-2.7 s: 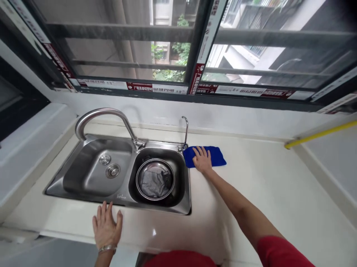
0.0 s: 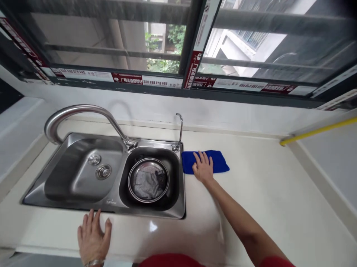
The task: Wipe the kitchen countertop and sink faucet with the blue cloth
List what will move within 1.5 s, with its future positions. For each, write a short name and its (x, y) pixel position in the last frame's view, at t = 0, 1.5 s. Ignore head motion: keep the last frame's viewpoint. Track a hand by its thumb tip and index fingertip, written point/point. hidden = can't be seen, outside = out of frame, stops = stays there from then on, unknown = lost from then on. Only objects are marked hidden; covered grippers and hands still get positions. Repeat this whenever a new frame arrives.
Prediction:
blue cloth: (205, 162) (180, 136)
right hand: (195, 164)/(194, 153) (179, 141)/(174, 136)

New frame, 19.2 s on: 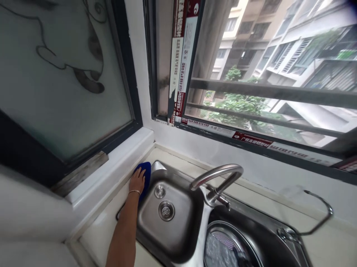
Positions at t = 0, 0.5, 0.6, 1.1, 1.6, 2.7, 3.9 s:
blue cloth: (143, 177) (125, 208) (124, 210) (127, 232) outside outside outside
left hand: (143, 176)/(145, 170) (121, 207)/(122, 196) (118, 211)/(117, 202) (118, 241)/(113, 241) outside outside outside

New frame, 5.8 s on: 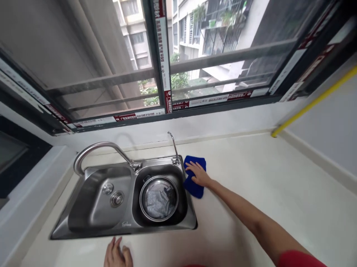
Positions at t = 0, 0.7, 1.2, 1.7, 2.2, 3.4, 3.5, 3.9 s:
blue cloth: (195, 176) (199, 185) (191, 166) (190, 167) (195, 187) (191, 167) (190, 166) (189, 164)
right hand: (195, 179)/(186, 171) (190, 181)/(186, 171) (182, 166)/(179, 159) (181, 166)/(180, 159) (185, 183)/(185, 178) (183, 163)/(179, 157) stops

